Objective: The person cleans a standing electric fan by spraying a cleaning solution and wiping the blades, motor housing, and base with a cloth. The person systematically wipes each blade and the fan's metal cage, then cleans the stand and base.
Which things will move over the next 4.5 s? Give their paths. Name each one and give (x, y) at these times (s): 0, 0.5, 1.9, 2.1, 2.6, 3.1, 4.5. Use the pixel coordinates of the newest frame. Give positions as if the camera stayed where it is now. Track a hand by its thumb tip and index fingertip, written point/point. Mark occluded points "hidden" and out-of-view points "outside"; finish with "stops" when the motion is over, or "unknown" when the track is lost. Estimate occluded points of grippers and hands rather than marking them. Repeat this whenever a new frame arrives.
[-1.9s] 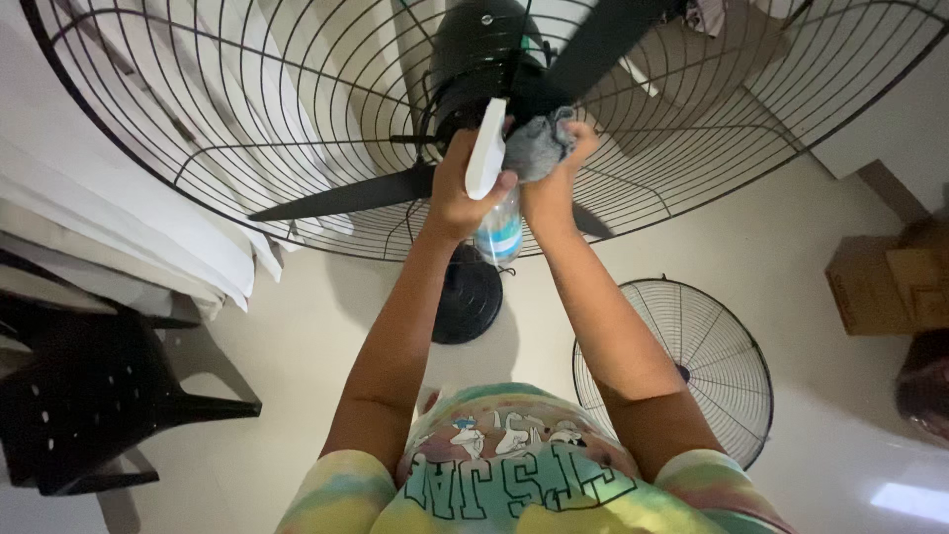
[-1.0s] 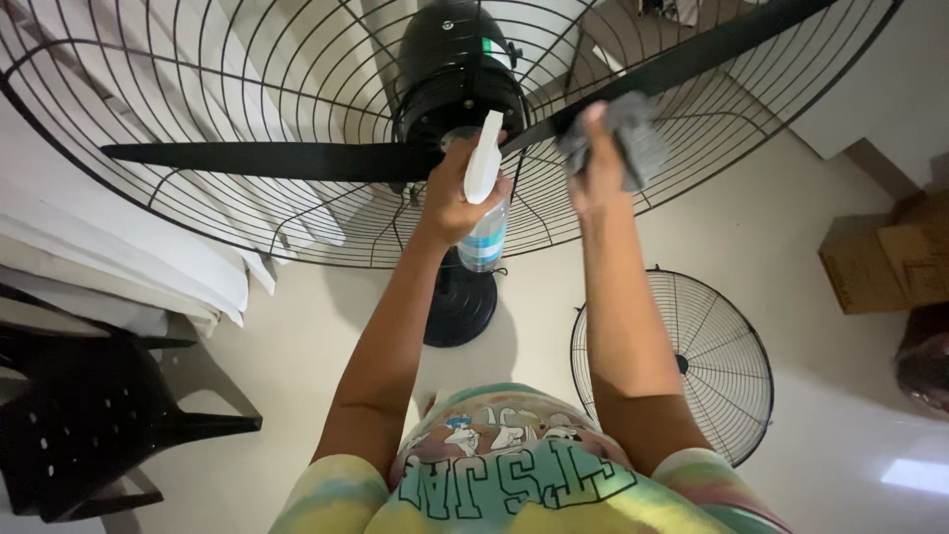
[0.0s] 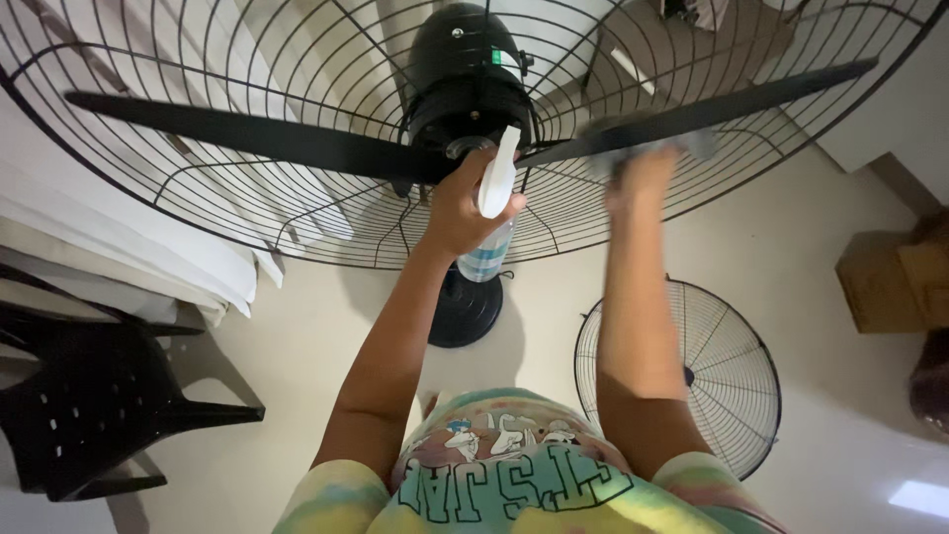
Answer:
clear spray bottle with white trigger: (489, 223) (488, 225) (486, 219) (482, 222) (486, 232) (479, 243) (473, 244)
grey cleaning cloth: (641, 139) (547, 138) (532, 130) (528, 129) (551, 124) (530, 43) (534, 42)
left hand: (523, 201)/(508, 154) (516, 197)/(498, 153) (505, 196)/(486, 148) (511, 209)/(486, 158) (509, 213)/(486, 178) (497, 221)/(483, 202) (494, 220)/(482, 193)
right hand: (664, 132)/(647, 118) (512, 165)/(510, 142) (524, 140)/(519, 141) (517, 141)/(511, 133) (503, 128)/(507, 126) (514, 70)/(483, 22) (523, 75)/(493, 29)

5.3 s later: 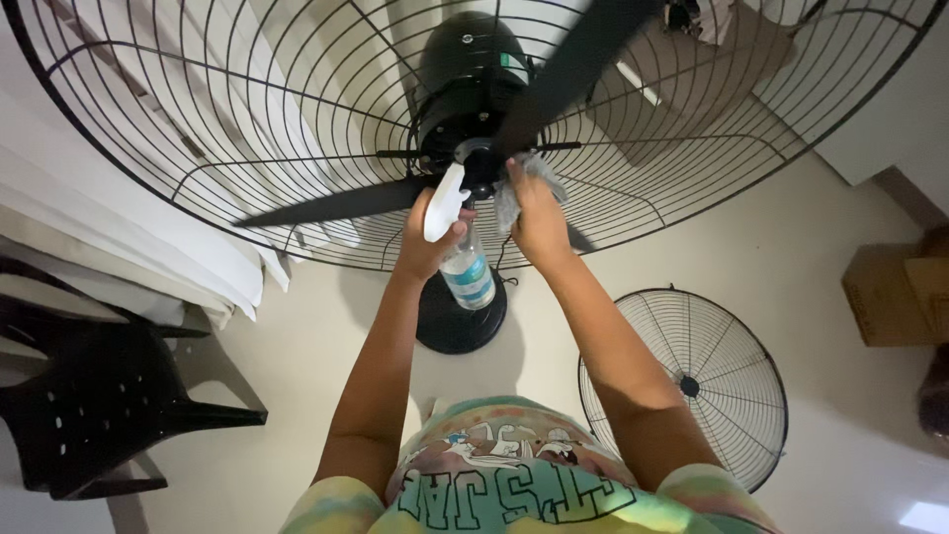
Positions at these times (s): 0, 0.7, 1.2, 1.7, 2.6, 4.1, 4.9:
grey cleaning cloth: (531, 185) (556, 215) (504, 196) (510, 198) (551, 174) (539, 167) (538, 165)
black three-blade fan propeller: (480, 168) (493, 171) (501, 168) (504, 168) (495, 185) (487, 176) (479, 186)
left hand: (469, 220)/(459, 188) (478, 226)/(457, 170) (486, 232)/(474, 190) (487, 227)/(476, 187) (490, 231)/(471, 192) (466, 224)/(445, 188) (458, 228)/(431, 185)
right hand: (516, 210)/(510, 161) (549, 212)/(576, 192) (501, 217)/(506, 186) (507, 212)/(521, 189) (543, 184)/(554, 162) (555, 181)/(552, 141) (538, 164)/(542, 132)

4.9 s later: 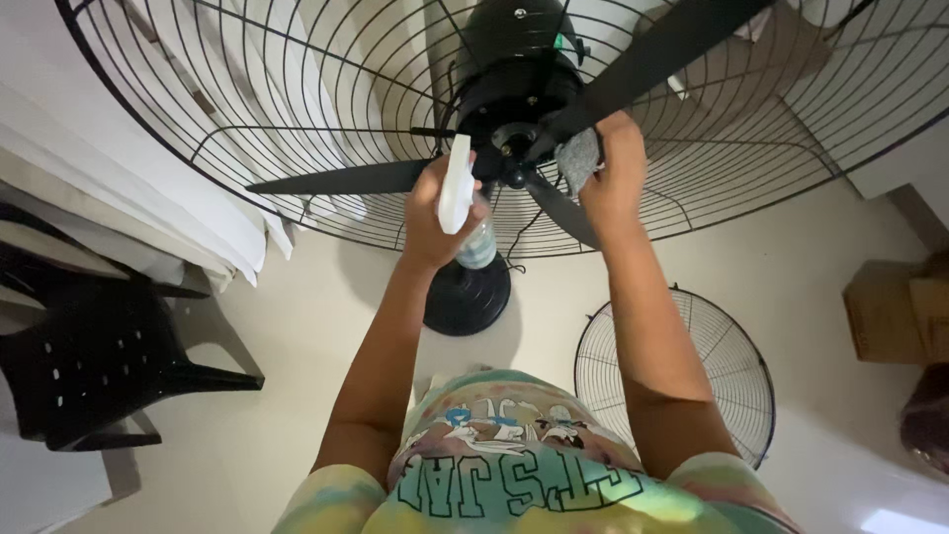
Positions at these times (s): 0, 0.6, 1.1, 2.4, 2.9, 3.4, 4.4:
clear spray bottle with white trigger: (467, 225) (458, 228) (457, 229) (469, 228) (478, 241) (482, 235) (495, 241)
grey cleaning cloth: (577, 153) (520, 92) (517, 85) (541, 131) (546, 135) (563, 179) (588, 279)
black three-blade fan propeller: (512, 166) (526, 161) (524, 156) (534, 152) (533, 153) (522, 162) (530, 163)
left hand: (487, 207)/(463, 158) (477, 208)/(448, 178) (478, 210)/(447, 180) (488, 206)/(463, 177) (497, 218)/(471, 189) (510, 208)/(489, 169) (524, 226)/(503, 164)
right hand: (576, 152)/(588, 118) (495, 133)/(500, 112) (495, 128)/(501, 103) (526, 170)/(520, 140) (552, 170)/(549, 136) (554, 208)/(565, 175) (585, 255)/(593, 236)

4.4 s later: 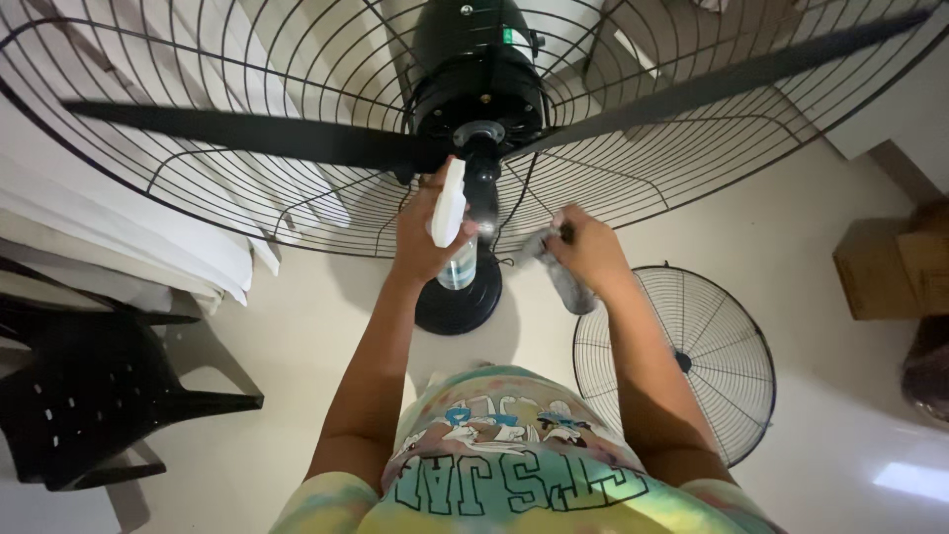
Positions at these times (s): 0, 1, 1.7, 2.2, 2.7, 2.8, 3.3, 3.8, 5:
clear spray bottle with white trigger: (454, 242) (490, 234) (497, 266) (485, 254) (470, 242) stops
grey cleaning cloth: (558, 267) (507, 232) (460, 230) (440, 166) (435, 169) (419, 183) (409, 206) (416, 191) (344, 185)
black three-blade fan propeller: (477, 160) (461, 163) (461, 163) (439, 163) (434, 173) stops
left hand: (480, 223)/(452, 164) (471, 221)/(487, 179) (471, 226)/(471, 211) (445, 193)/(426, 159) (426, 201)/(424, 168) (416, 204)/(402, 180) (416, 221)/(406, 203) (418, 220)/(402, 196) (345, 191)/(337, 180)
right hand: (551, 243)/(557, 224) (485, 267)/(505, 148) (484, 279)/(479, 202) (465, 243)/(463, 193) (464, 220)/(462, 176) (462, 221)/(459, 179) (457, 224)/(459, 183) stops

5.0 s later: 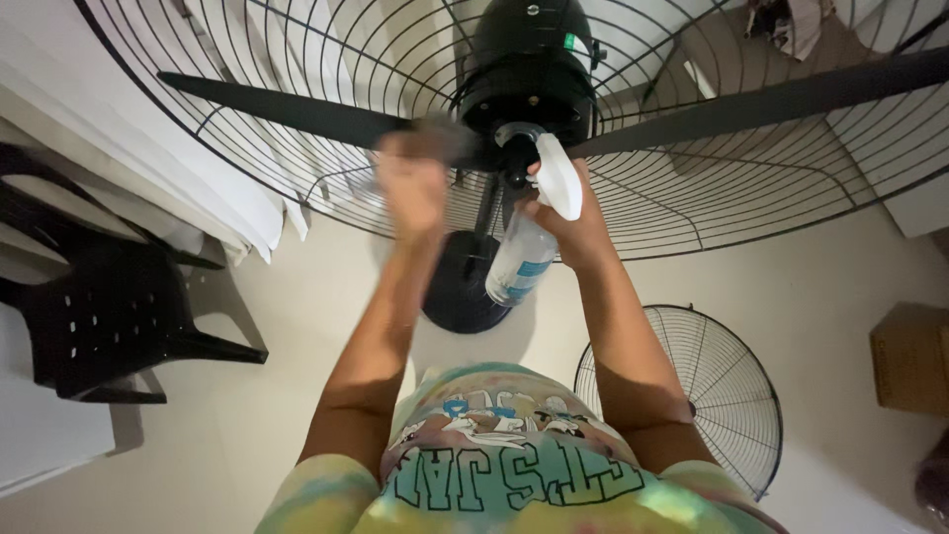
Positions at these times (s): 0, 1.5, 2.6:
clear spray bottle with white trigger: (532, 233) (547, 247) (556, 273)
grey cleaning cloth: (423, 148) (503, 188) (532, 176)
black three-blade fan propeller: (517, 154) (530, 163) (536, 161)
left hand: (423, 154)/(416, 142) (500, 209)/(500, 185) (528, 199)/(534, 157)
right hand: (528, 211)/(537, 173) (537, 227)/(555, 188) (536, 271)/(549, 229)

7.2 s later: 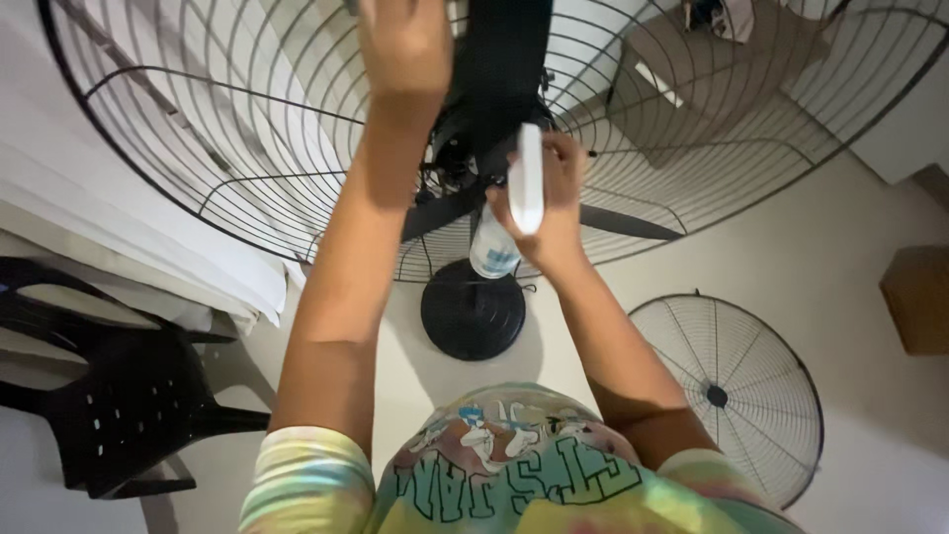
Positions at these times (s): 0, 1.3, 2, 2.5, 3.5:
clear spray bottle with white trigger: (509, 217) (457, 176) (417, 219) (409, 208) (414, 207)
grey cleaning cloth: (356, 7) (404, 23) (273, 33) (390, 31) (265, 43)
black three-blade fan propeller: (492, 185) (492, 185) (492, 185) (437, 222) (500, 199)
left hand: outside outside (270, 34)/(227, 4) (392, 57)/outside (265, 60)/(253, 21)
right hand: (490, 202)/(516, 161) (438, 155)/(465, 90) (398, 192)/(409, 149) (386, 172)/(407, 109) (389, 180)/(396, 130)

